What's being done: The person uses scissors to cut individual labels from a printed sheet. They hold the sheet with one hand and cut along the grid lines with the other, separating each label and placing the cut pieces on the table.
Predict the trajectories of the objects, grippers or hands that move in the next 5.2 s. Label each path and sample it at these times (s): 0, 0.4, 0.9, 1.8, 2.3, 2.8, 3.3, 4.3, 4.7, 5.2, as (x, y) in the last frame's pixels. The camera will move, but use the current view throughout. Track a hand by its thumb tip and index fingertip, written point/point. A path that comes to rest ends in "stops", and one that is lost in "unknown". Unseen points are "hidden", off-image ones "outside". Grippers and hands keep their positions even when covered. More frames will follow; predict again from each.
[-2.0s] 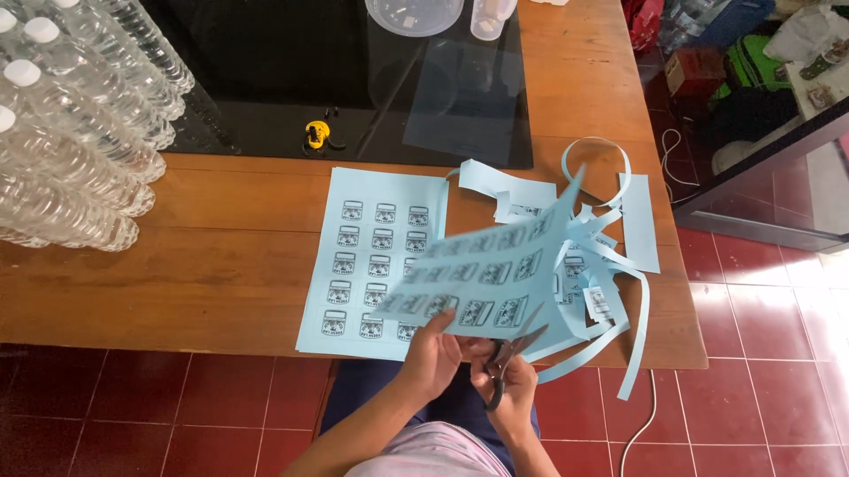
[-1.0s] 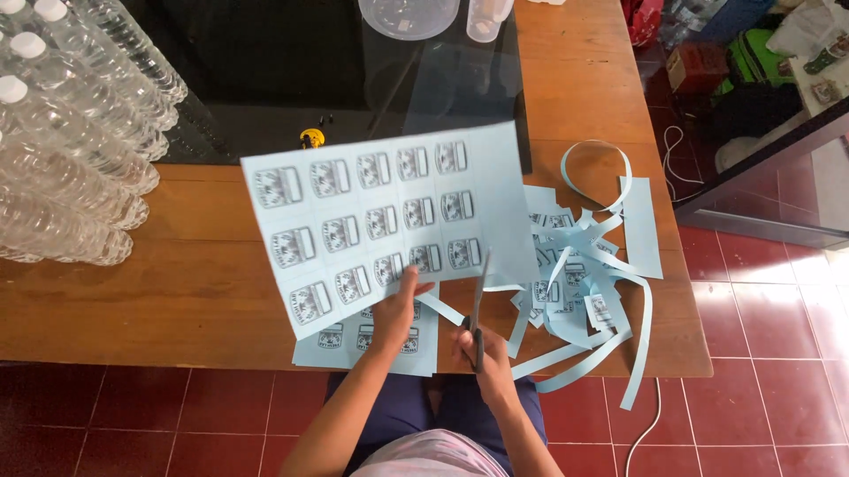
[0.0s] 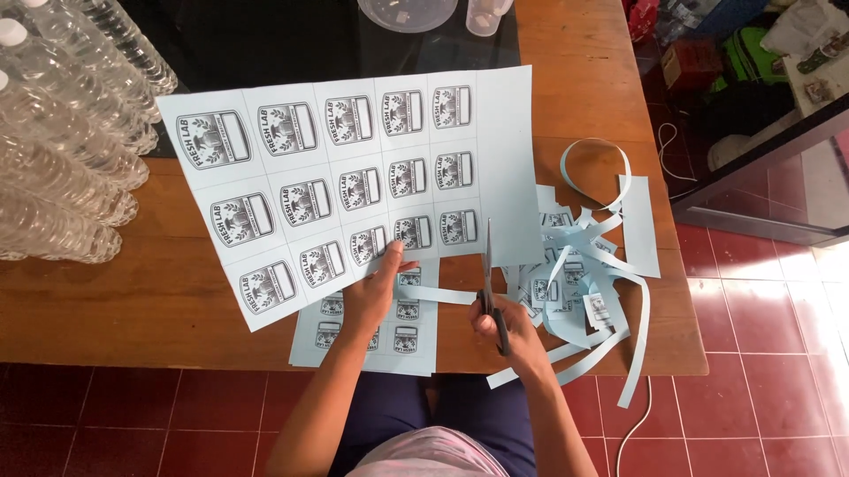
light blue printed label sheet: (361, 188) (363, 191) (361, 194) (359, 200) (359, 201) (357, 202) (356, 202) (357, 205) (357, 205) (367, 209)
left hand: (399, 253)/(406, 261) (401, 256)/(403, 247) (398, 255)/(401, 246) (399, 259)/(399, 244) (397, 256)/(402, 247) (396, 258)/(404, 252) (395, 260)/(405, 256) (399, 266)/(399, 249) (400, 269)/(402, 253) (406, 268)/(413, 264)

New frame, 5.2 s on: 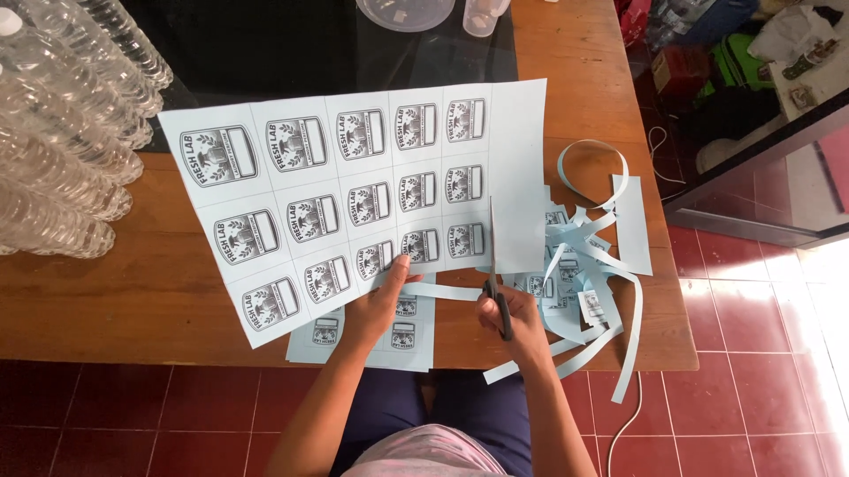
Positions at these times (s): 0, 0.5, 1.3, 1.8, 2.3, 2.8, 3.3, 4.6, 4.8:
light blue printed label sheet: (369, 203) (365, 204) (374, 210) (379, 215) (380, 216) (386, 221) (390, 223) (408, 240) (407, 241)
black-handled scissors: (495, 272) (490, 269) (496, 266) (499, 263) (498, 263) (506, 257) (507, 257) (523, 250) (520, 249)
left hand: (407, 262)/(414, 258) (403, 256)/(413, 263) (414, 270)/(415, 261) (417, 277)/(414, 269) (420, 286)/(416, 270) (420, 288)/(420, 273) (420, 291)/(420, 277) (433, 292)/(430, 284) (433, 295)/(437, 297)
right hand: (475, 296)/(479, 318) (471, 294)/(477, 322) (475, 289)/(480, 317) (477, 285)/(480, 312) (475, 280)/(478, 311) (484, 277)/(481, 302) (485, 277)/(483, 303) (503, 271)/(508, 298) (502, 268)/(506, 298)

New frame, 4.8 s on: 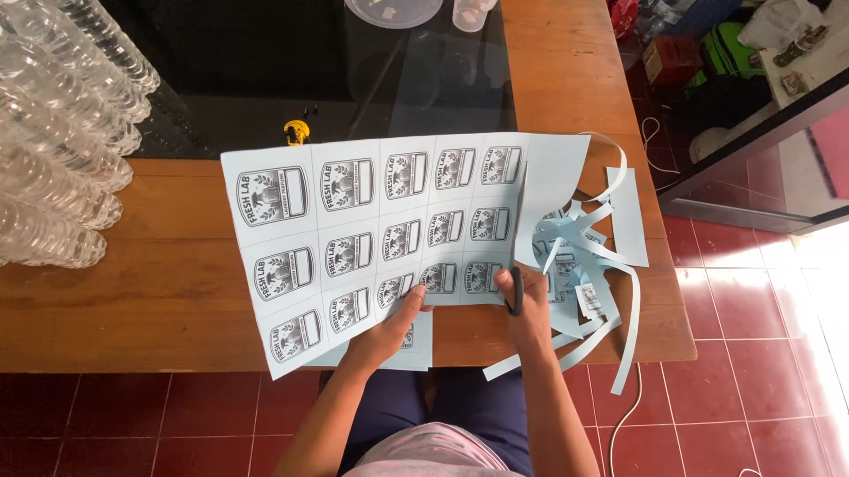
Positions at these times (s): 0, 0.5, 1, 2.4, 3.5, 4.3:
light blue printed label sheet: (401, 240) (403, 241) (411, 251) (406, 249) (413, 261) (403, 251)
black-handled scissors: (515, 244) (520, 243) (519, 239) (526, 232) (524, 226) (502, 224)
left hand: (428, 293)/(432, 296) (424, 300)/(430, 307) (428, 297)/(432, 298) (438, 318)/(433, 308) (437, 307)/(434, 309) (419, 331)/(417, 329)
right hand: (497, 264)/(502, 293) (499, 264)/(505, 293) (498, 260)/(510, 295) (507, 254)/(514, 286) (505, 249)/(512, 284) (486, 238)/(488, 268)

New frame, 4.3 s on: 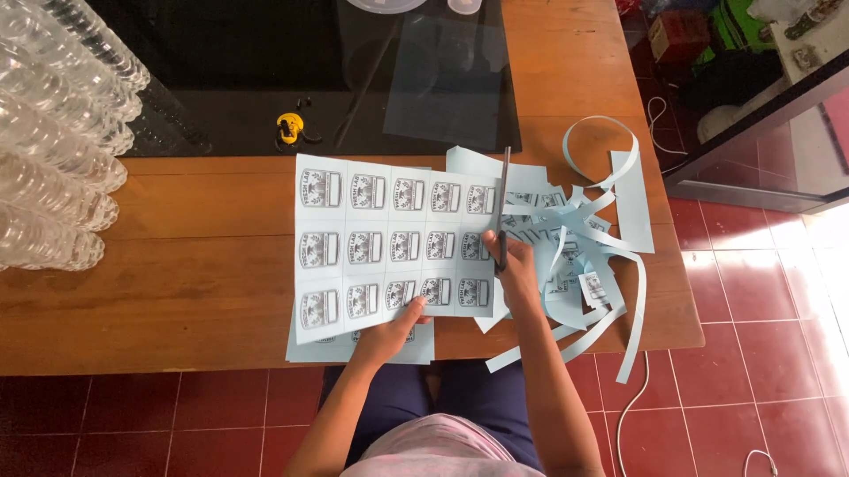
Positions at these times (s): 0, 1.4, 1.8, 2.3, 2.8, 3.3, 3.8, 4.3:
light blue printed label sheet: (402, 245) (375, 238) (412, 247) (445, 192) (419, 170) (415, 152) (412, 163) (407, 161)
black-handled scissors: (501, 215) (566, 255) (536, 234) (567, 252) (549, 255) (469, 326) (465, 304) (463, 297)
left hand: (420, 326)/(418, 323) (373, 309)/(370, 270) (378, 298)/(384, 278) (393, 262)/(383, 280) (370, 239)/(369, 261) (369, 220)/(375, 232) (365, 227)/(367, 256) (363, 227)/(368, 253)
right hand: (486, 230)/(488, 260) (529, 285)/(524, 277) (481, 267)/(496, 262) (497, 266)/(517, 263) (510, 278)/(514, 283) (468, 360)/(461, 371) (454, 331)/(448, 339) (452, 333)/(446, 339)

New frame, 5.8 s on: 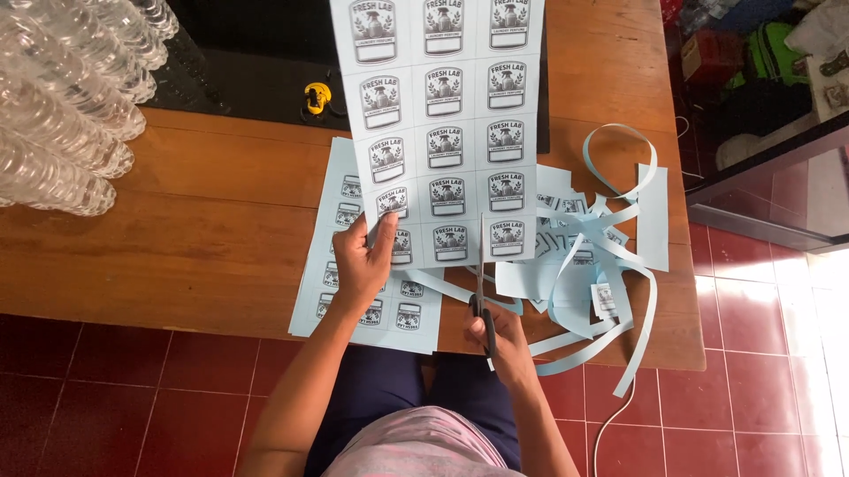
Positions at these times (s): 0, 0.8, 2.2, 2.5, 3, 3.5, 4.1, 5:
light blue printed label sheet: (446, 146) (448, 151) (461, 161) (460, 163) (469, 172) (473, 175) (478, 181) (478, 189)
black-handled scissors: (480, 291) (481, 289) (487, 278) (485, 279) (489, 280) stops
left hand: (394, 214)/(393, 243) (397, 219)/(396, 246) (405, 222)/(403, 249) (406, 222)/(401, 252) (413, 231)/(408, 257) (413, 236)/(408, 263) (418, 240)/(412, 265) (420, 245)/(410, 274)
right hand: (461, 316)/(462, 335) (459, 315)/(463, 336) (463, 301)/(463, 323) (462, 303)/(465, 327) (466, 302)/(465, 325) (467, 301)/(468, 326) (470, 299)/(469, 319) (473, 298)/(473, 319)

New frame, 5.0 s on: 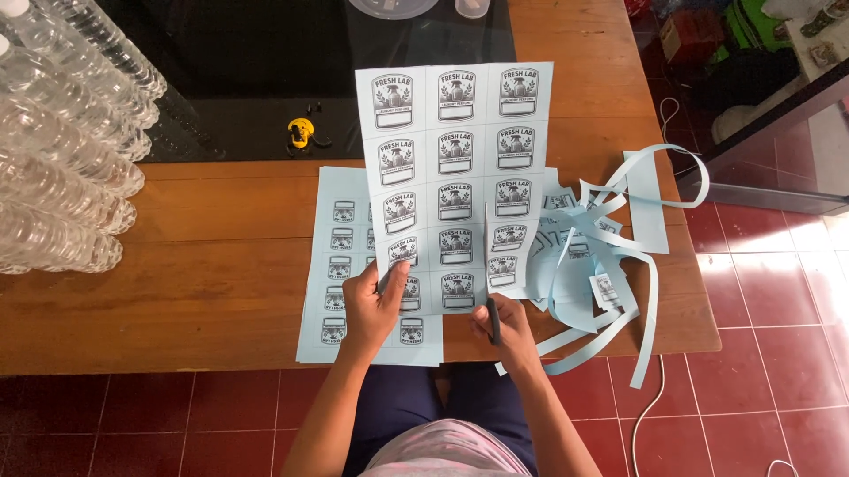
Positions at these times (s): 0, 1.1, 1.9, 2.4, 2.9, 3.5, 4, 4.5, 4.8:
light blue printed label sheet: (455, 200) (463, 209) (468, 214) (466, 211) (471, 216) (473, 220) stops
black-handled scissors: (488, 284) (493, 279) (497, 275) (496, 270) (501, 267) (503, 264) (503, 263) (509, 257) (507, 256)
left hand: (406, 261)/(401, 290) (411, 267)/(404, 296) (414, 271)/(406, 300) (413, 273)/(407, 301) (418, 277)/(411, 304) (420, 278)/(414, 303) (420, 277)/(417, 297) (425, 283)/(422, 295) (422, 284)/(420, 296)
right hand: (468, 306)/(472, 326) (475, 304)/(477, 319) (480, 300)/(482, 316) (477, 296)/(488, 316) (482, 293)/(491, 315) (483, 290)/(493, 313) (486, 286)/(497, 309) (492, 282)/(497, 303) (489, 279)/(496, 303)

